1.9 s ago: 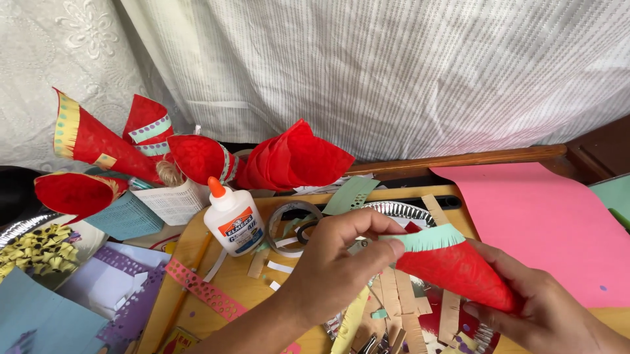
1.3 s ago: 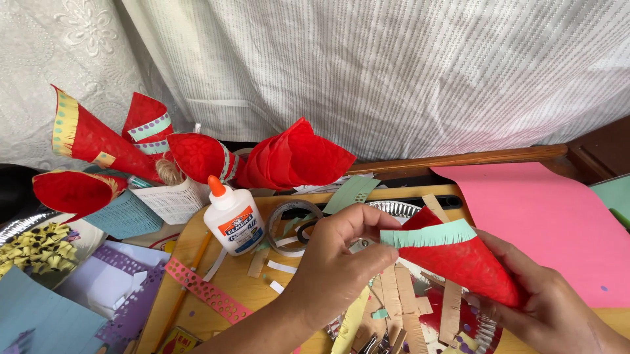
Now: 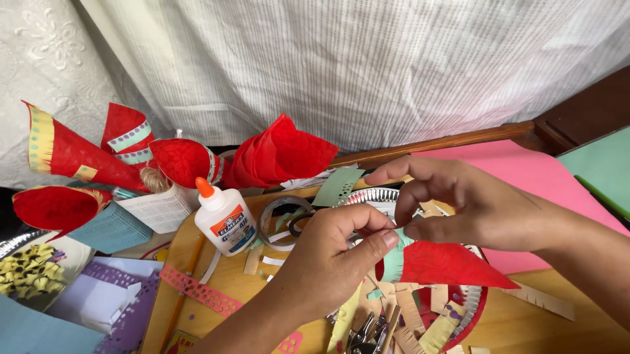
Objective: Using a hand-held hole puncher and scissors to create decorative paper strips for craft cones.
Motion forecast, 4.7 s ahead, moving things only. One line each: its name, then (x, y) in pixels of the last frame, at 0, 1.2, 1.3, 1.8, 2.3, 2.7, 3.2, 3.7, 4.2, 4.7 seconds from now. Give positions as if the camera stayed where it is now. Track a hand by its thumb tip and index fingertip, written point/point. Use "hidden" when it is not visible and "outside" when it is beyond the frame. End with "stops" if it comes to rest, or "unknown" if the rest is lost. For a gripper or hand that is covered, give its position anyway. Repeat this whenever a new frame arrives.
red paper cone with mint fringe: (438, 264) (439, 282) (434, 282) (421, 280) (420, 281) (445, 302) (445, 287) (451, 296) (447, 288) (445, 277)
left hand: (395, 234)/(392, 251) (396, 242)/(392, 251) (392, 237)/(392, 246) (396, 240)/(402, 244) (396, 241)/(395, 245) (397, 245)/(400, 253) (393, 242)/(391, 255) (391, 236)/(378, 253) (393, 245)/(386, 253) (392, 239)/(388, 249)
right hand: (410, 233)/(369, 185) (417, 251)/(404, 236) (415, 257)/(399, 235) (407, 250)/(402, 237) (418, 251)/(415, 255) (410, 237)/(383, 209) (403, 247)/(374, 201) (397, 254)/(373, 197) (405, 248)/(380, 212) (412, 249)/(392, 210)

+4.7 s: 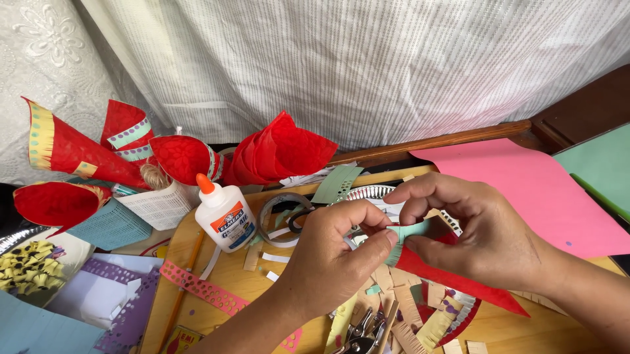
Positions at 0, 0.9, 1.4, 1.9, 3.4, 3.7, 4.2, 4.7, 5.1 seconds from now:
red paper cone with mint fringe: (443, 270) (444, 282) (446, 276) (446, 273) (421, 165) (411, 151) (421, 149) (408, 157) (405, 166)
left hand: (392, 233)/(388, 244) (392, 231)/(389, 243) (393, 235)/(385, 243) (393, 234)/(385, 242) (368, 208)/(364, 202) (373, 215)/(367, 211) (370, 212)/(363, 210) (370, 214)/(360, 206) (368, 214)/(352, 187)
right hand: (411, 244)/(391, 205) (404, 235)/(387, 167) (407, 234)/(397, 152) (409, 224)/(399, 160) (404, 214)/(410, 180) (400, 206)/(416, 174) (407, 201)/(424, 170) (415, 200)/(418, 174) (433, 193)/(408, 199)

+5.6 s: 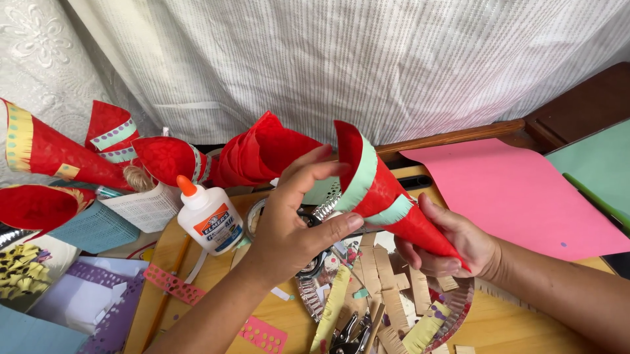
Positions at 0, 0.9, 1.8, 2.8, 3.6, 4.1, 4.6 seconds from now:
red paper cone with mint fringe: (382, 192) (380, 196) (457, 153) (468, 176) (463, 192) (450, 188) (431, 208)
left hand: (357, 219)/(347, 168) (299, 189)/(291, 180) (262, 205)/(246, 207) (336, 249)/(341, 258) (220, 234)/(215, 221) (225, 287)/(204, 300) (256, 280)/(261, 290)
right hand: (424, 198)/(418, 267) (433, 236)/(414, 227) (499, 211)/(479, 208) (450, 247)/(435, 225) (462, 265)/(434, 209) (456, 243)/(445, 234) (462, 241)/(456, 183)

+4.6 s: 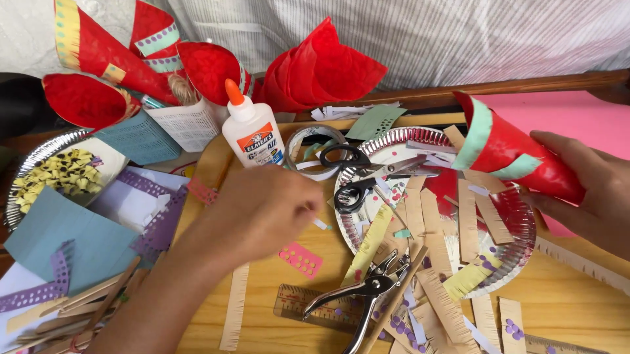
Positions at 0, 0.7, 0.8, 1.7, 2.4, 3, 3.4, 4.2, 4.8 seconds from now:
red paper cone with mint fringe: (512, 155) (505, 177) stops
metal hole puncher: (366, 290) (354, 279) (342, 251) (339, 187) (329, 157) (336, 163) (349, 166) (361, 178) (361, 168)
yellow fringed paper strip: (369, 244) (369, 244) (369, 244) (353, 277) (398, 176) (527, 186) (518, 201) (497, 241) (497, 241)
left hand: (303, 208)/(306, 218) (383, 257)/(359, 267) (369, 223)/(360, 237) (349, 195)/(340, 183) (328, 177)/(324, 164) (330, 189)/(313, 183) (352, 184)/(341, 181) (369, 193)/(366, 177) (368, 184)/(367, 167)
right hand: (530, 201)/(540, 134) (519, 224)/(530, 151) (516, 225)/(529, 152) (363, 264)/(352, 263) (394, 184)/(383, 163) (511, 190)/(497, 173) (458, 243)/(447, 216) unknown

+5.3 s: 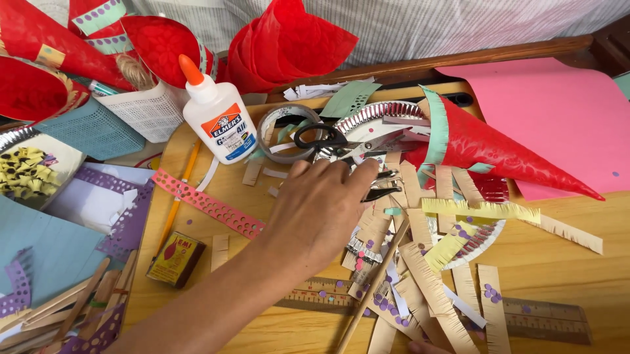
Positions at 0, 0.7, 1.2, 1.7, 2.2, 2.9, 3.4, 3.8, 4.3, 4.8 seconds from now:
metal hole puncher: (372, 182) (368, 155) (366, 163) (353, 151) (345, 178) (361, 173) (389, 172) (343, 112) (211, 53) (211, 60)
pink hole-punched paper strip: (226, 214) (226, 214) (226, 214) (226, 214) (226, 214) (226, 214) (226, 214) (226, 214) (226, 214) (223, 251)
pile of tan fringed paper strips: (418, 197) (418, 197) (418, 197) (418, 197) (417, 217) (461, 253) stops
left hand: (353, 204)/(369, 169) (354, 180)/(353, 142) (347, 185)/(354, 150) (325, 159)/(326, 147) (341, 200)/(320, 193) (335, 201)/(338, 192) (355, 174)/(366, 152) (329, 157)/(321, 128) (239, 87)/(250, 65) (232, 85)/(245, 66)
right hand: (536, 236)/(514, 194) (452, 231)/(442, 212) (370, 190)/(369, 141) (392, 163)/(379, 152) (423, 188)/(387, 191) (390, 209)/(376, 171) (390, 198)/(389, 179) (408, 158)/(373, 160) (238, 225)/(254, 224) (246, 202)/(254, 204)

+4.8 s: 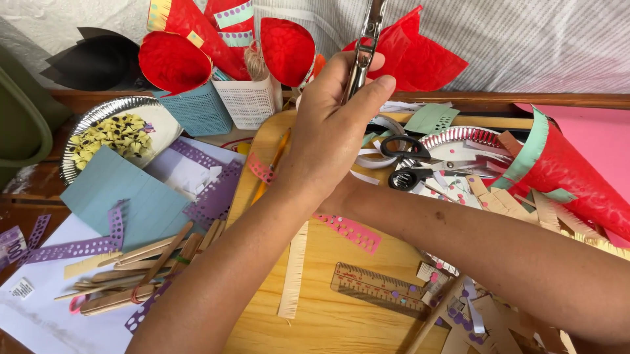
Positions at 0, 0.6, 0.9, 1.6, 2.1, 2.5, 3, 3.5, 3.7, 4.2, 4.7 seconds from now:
metal hole puncher: (364, 54) (368, 52) (371, 55) (448, 168) (456, 170) (460, 180) (453, 169) (421, 172) (445, 166) (511, 189) (478, 164)
pink hole-punched paper strip: (335, 222) (334, 223) (399, 215) (556, 109) (563, 139) (581, 149) outside outside outside outside outside
left hand: (383, 77)/(385, 65) (390, 79)/(390, 67) (402, 84)/(401, 64) (472, 187)/(469, 188) (473, 195)/(470, 200) (478, 205)/(471, 212) (478, 194)/(481, 190) (440, 179)/(450, 167) (468, 190)/(460, 191) (497, 184)/(503, 184) (492, 191)/(451, 185)
right hand: (331, 189)/(338, 193) (350, 174)/(346, 179) (363, 156)/(355, 156) (511, 131)/(528, 95) (534, 182)/(545, 126) (492, 204)/(478, 201) (508, 191)/(499, 185) (518, 180)/(509, 172) (507, 192)/(501, 184) (521, 196)/(502, 186) (506, 184)/(494, 175)

